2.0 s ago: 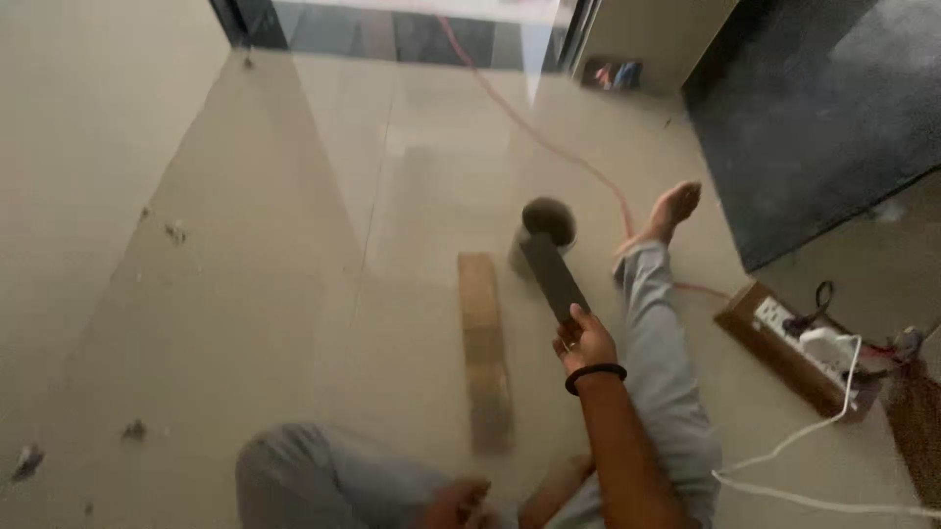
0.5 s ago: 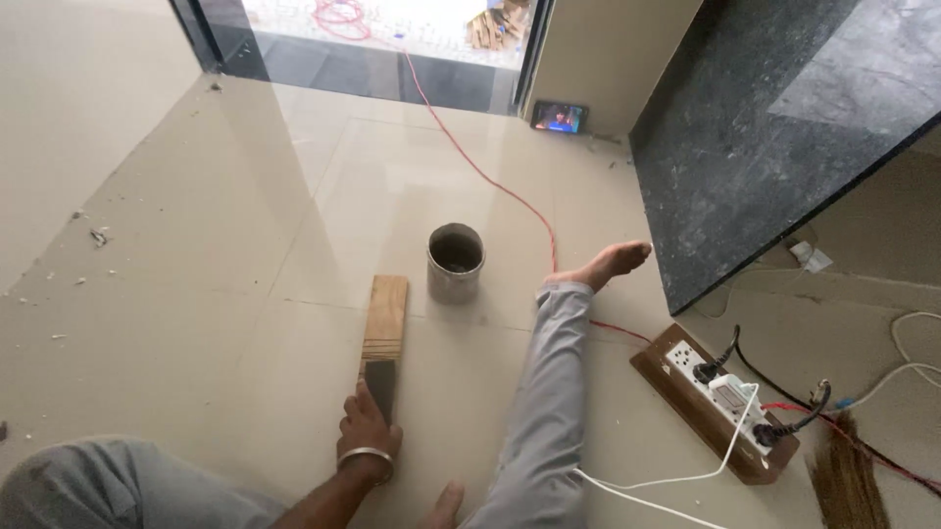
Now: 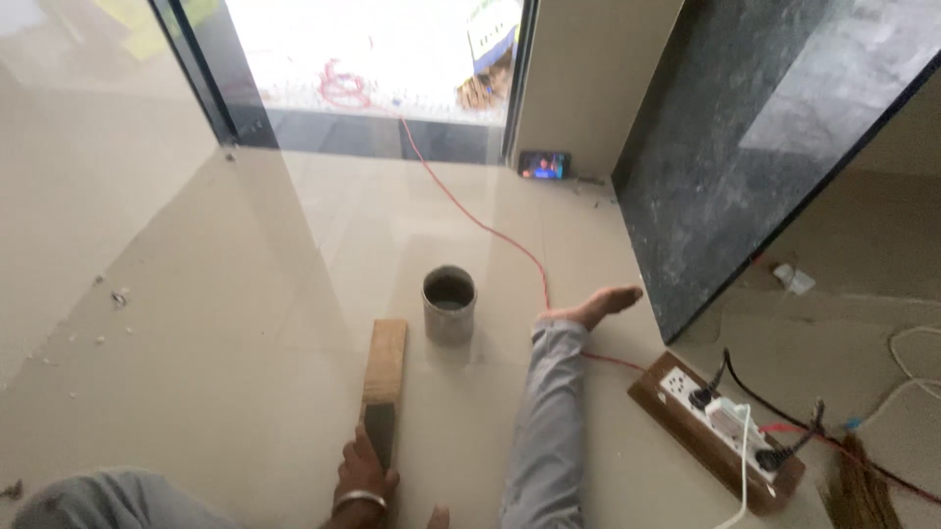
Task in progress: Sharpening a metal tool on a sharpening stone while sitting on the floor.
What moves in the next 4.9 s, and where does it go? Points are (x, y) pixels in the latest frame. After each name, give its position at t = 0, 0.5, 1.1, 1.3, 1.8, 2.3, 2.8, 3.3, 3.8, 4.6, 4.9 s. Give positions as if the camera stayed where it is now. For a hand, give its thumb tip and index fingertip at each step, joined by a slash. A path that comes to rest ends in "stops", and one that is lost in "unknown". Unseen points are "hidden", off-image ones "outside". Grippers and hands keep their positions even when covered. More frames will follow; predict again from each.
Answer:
dark rectangular sharpening stone: (378, 436) (390, 418) (404, 460) (412, 457) (414, 459) (401, 427) stops
grooved wooden plank: (382, 403) (382, 403) (382, 403) (382, 403) (409, 410) (407, 391) stops
wide chisel with wooden handle: hidden hidden outside (448, 527) (435, 515) (476, 523) outside outside outside (451, 468) (438, 465)
left hand: (396, 473)/(356, 425) (409, 471)/(368, 425) (406, 511)/(371, 436) (395, 507)/(376, 434) (389, 504)/(370, 435) (345, 467)/(341, 398) (350, 436)/(339, 405) (371, 456)/(360, 441) (369, 452)/(358, 425) (368, 469)/(365, 446) (388, 471)/(389, 437)

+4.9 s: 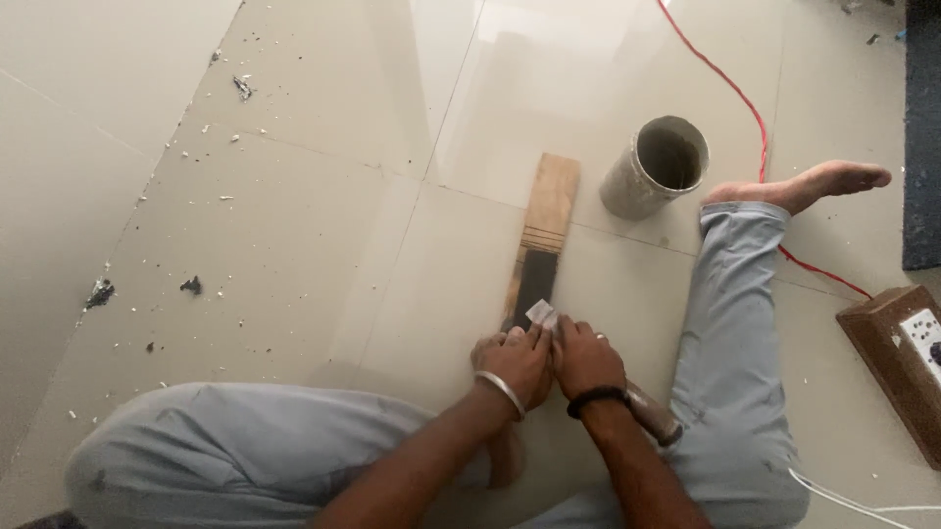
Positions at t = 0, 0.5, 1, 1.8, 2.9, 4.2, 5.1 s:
wide chisel with wooden handle: (600, 370) (590, 376) (589, 361) (577, 376) (593, 353) (592, 344) (587, 366)
left hand: (544, 366)/(542, 326) (535, 377)/(543, 312) (539, 369)/(546, 301) (532, 372)/(536, 304) (544, 365)/(555, 302) (541, 362)/(547, 296) (536, 380)/(543, 318)
right hand: (552, 344)/(564, 322) (552, 339)/(559, 321) (552, 336)/(556, 309) (540, 331)/(548, 311) (557, 332)/(566, 313) (551, 338)/(560, 305) (548, 340)/(550, 318)

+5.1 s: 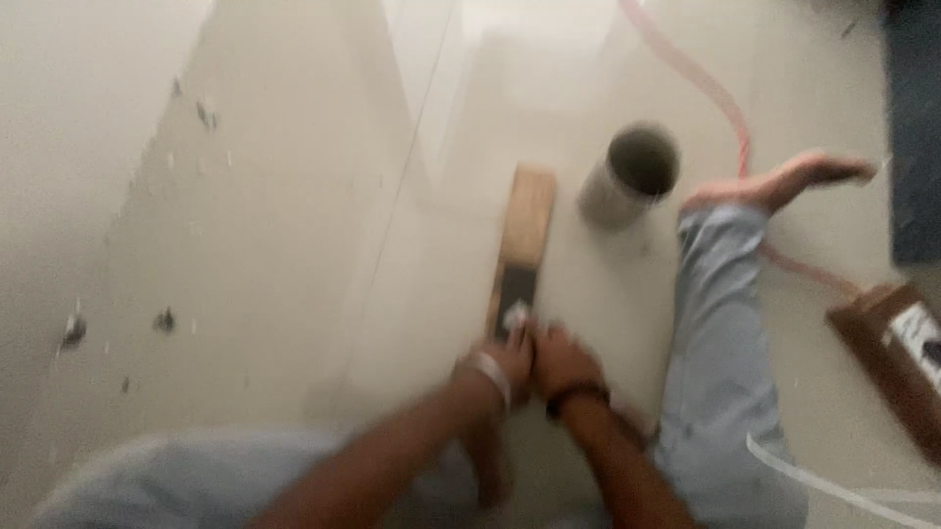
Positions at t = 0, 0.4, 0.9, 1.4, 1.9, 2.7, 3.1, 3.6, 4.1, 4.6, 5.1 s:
wide chisel with wooden handle: (573, 379) (574, 353) (570, 354) (580, 327) (576, 351) (579, 390) (594, 353) (596, 346) (594, 349) (599, 356) (596, 339)
left hand: (522, 396)/(528, 330) (516, 374)/(530, 302) (517, 370)/(529, 309) (520, 347)/(534, 282) (527, 372)/(525, 304) (526, 388)/(529, 320) (542, 368)/(545, 303) (538, 371)/(546, 301) (556, 381)/(540, 301) (553, 378)/(543, 306) (556, 365)/(545, 301)
right hand: (533, 354)/(534, 330) (534, 326)/(535, 299) (539, 335)/(552, 302) (544, 309)/(550, 289) (535, 346)/(542, 309) (540, 358)/(547, 329) (556, 344)/(563, 312) (556, 343)/(565, 314) (553, 335)/(553, 298) (553, 326)/(554, 295) (560, 333)/(562, 297)

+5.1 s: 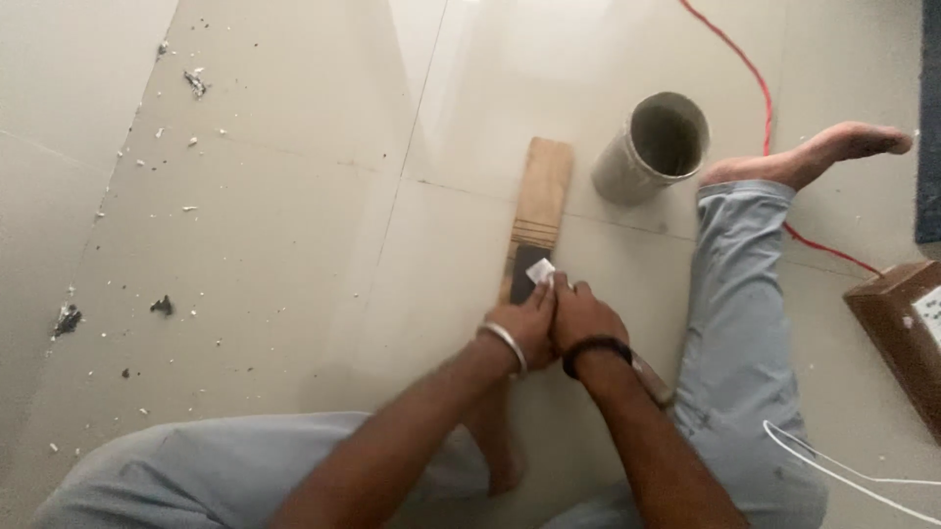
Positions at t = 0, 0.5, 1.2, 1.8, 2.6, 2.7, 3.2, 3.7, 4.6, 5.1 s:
wide chisel with wooden handle: (595, 332) (581, 350) (571, 386) (572, 417) (586, 348) (580, 381) (590, 384) (584, 355) (580, 339) (583, 337)
left hand: (555, 359)/(543, 294) (537, 372)/(533, 308) (537, 380)/(535, 314) (553, 382)/(557, 328) (534, 378)/(541, 297) (534, 388)/(536, 317) (546, 392)/(542, 310) (534, 363)/(542, 295) (518, 368)/(530, 293) (518, 358)/(534, 288)
right hand: (560, 326)/(561, 290) (541, 353)/(552, 313) (542, 368)/(550, 323) (535, 388)/(549, 343) (547, 356)/(558, 303) (546, 368)/(554, 325) (558, 361)/(561, 323) (549, 342)/(557, 303) (540, 335)/(549, 306) (542, 339)/(553, 313)

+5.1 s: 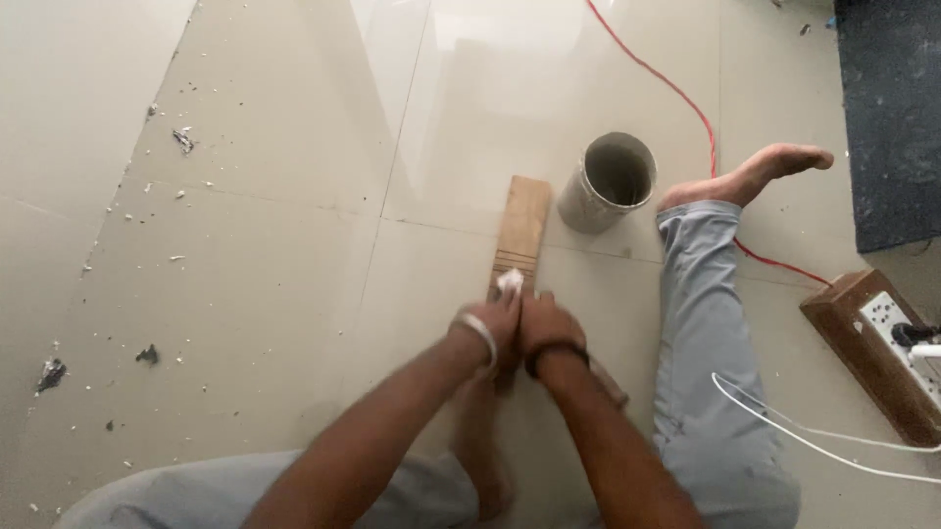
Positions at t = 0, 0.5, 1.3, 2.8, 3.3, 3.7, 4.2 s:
wide chisel with wooden handle: (562, 339) (577, 347) (627, 448) outside outside outside outside
left hand: (502, 364)/(513, 296) (524, 368)/(530, 305) (484, 449)/(473, 397) outside outside outside outside
right hand: (522, 343)/(531, 318) (537, 341)/(544, 315) (639, 388)/(590, 381) outside outside outside outside

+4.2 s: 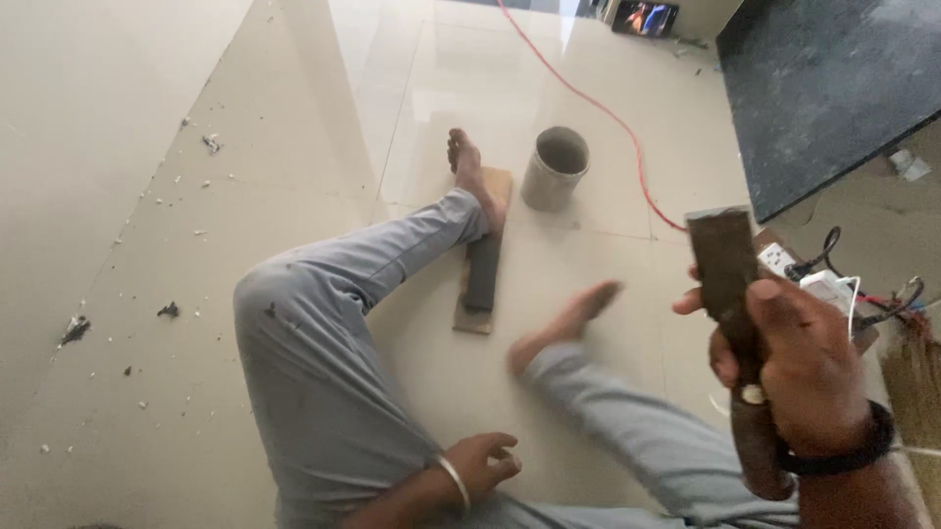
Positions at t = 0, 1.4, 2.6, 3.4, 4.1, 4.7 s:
grooved wooden plank: (485, 245) (485, 245) (472, 230) (474, 232) (477, 233) (484, 235)
wide chisel with wooden handle: (743, 353) (574, 348) (512, 358) (544, 361) (559, 358) (584, 373)
left hand: (515, 462)/(510, 441) (475, 375)/(479, 367) (438, 278)/(438, 281) (449, 282)/(428, 281) (458, 285)/(438, 284) (446, 270)/(424, 266)
right hand: (761, 276)/(706, 269) (586, 289)/(564, 294) (512, 314)/(490, 320) (562, 319)/(539, 316) (586, 319)/(563, 313) (616, 330)/(591, 321)

